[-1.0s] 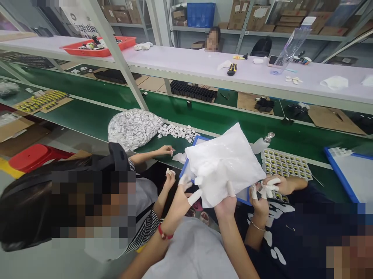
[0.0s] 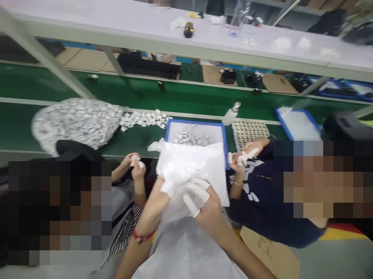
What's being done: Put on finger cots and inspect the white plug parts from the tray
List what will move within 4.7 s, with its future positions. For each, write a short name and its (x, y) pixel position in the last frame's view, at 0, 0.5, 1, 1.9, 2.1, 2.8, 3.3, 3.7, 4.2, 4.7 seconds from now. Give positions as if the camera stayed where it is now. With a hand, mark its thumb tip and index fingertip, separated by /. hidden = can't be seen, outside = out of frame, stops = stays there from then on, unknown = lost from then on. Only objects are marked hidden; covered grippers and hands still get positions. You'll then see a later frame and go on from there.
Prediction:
white plastic pack of wipes: (192, 177) (190, 189) (180, 180) (178, 179) (178, 178) (179, 180) (189, 181) (187, 181) (179, 185) (179, 186)
right hand: (187, 195)/(183, 186) (188, 189)/(188, 187) (189, 191)/(185, 194) (198, 188)/(196, 186) (192, 186)/(195, 170) (187, 182)/(191, 180) (189, 186)/(190, 184) (182, 191)/(180, 193) (184, 192)/(178, 196) (188, 183)/(184, 188)

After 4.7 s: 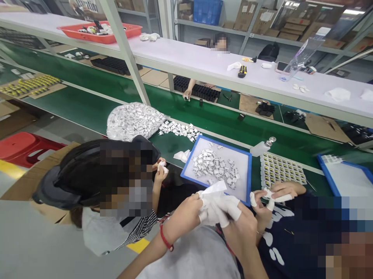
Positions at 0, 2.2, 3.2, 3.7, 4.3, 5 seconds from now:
white plastic pack of wipes: (212, 201) (208, 162) (206, 130) (188, 13) (198, 60) (198, 60)
white cloth wipe: hidden (217, 154) (231, 171) (239, 181) (253, 200) (199, 178)
right hand: (223, 202)/(216, 206) (215, 153)/(215, 152) unknown

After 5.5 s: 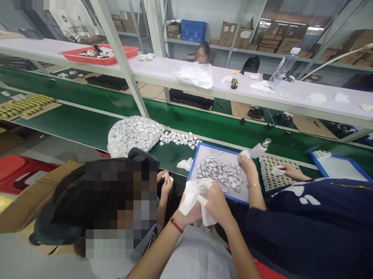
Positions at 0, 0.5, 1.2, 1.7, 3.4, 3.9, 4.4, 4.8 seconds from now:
white cloth wipe: (198, 198) (190, 207) (198, 224) (195, 222) (199, 226) (203, 226) (197, 219) (202, 228)
left hand: (196, 185)/(209, 193) (188, 188)/(206, 191) (186, 195)/(206, 197) (177, 201)/(196, 197) (188, 207)/(205, 206) (199, 220)/(201, 215) (195, 212)/(196, 203) (195, 216)/(198, 210)
right hand: (201, 196)/(196, 188) (193, 208)/(187, 208) (209, 222)/(200, 216) (214, 215)/(209, 209) unknown

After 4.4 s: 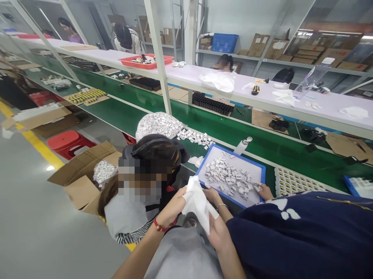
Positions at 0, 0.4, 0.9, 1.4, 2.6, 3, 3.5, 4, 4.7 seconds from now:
white cloth wipe: (198, 203) (201, 211) (267, 270) (232, 248) (214, 250) (217, 251) (214, 270) (204, 225) (192, 214)
white cloth wipe: hidden hidden (215, 229) (209, 213) (219, 222) (213, 224) (203, 240) hidden hidden
left hand: (198, 196)/(200, 190) (197, 199)/(201, 197) (215, 234)/(221, 219) (206, 215)/(217, 204) (217, 232)/(223, 213) (198, 203)/(214, 206) (193, 234)/(201, 248) (184, 208)/(192, 208) (181, 204)/(187, 198)
right hand: (205, 204)/(201, 198) (203, 213)/(206, 209) (230, 212)/(224, 205) (232, 251)/(229, 236) (216, 264)/(210, 261) (224, 273)/(218, 263) outside (226, 216)/(216, 229) (212, 223)/(208, 220)

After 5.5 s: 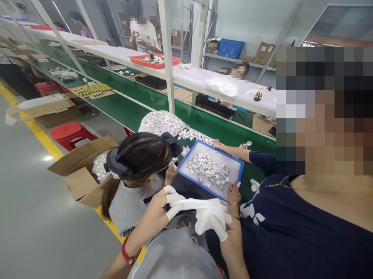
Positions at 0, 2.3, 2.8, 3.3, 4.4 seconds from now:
white cloth wipe: (207, 215) hidden hidden (223, 174) (211, 213)
left hand: (183, 204)/(184, 207) (214, 81)/(217, 79) (221, 88)/(222, 85) unknown

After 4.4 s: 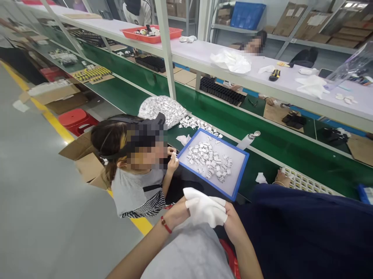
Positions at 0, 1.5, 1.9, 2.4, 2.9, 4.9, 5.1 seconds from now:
white cloth wipe: (205, 209) (207, 212) (211, 204) (207, 196) (209, 193) (220, 178) (232, 175)
left hand: (201, 200)/(203, 203) (194, 182)/(204, 185) (197, 195)/(204, 196) (202, 187)/(193, 169) (198, 187)/(198, 187) (222, 172)/(223, 173) (230, 173)/(237, 174)
right hand: (209, 208)/(204, 198) (215, 217)/(211, 216) (220, 210)/(215, 210) (219, 201)/(222, 200) (221, 198)/(220, 195) unknown

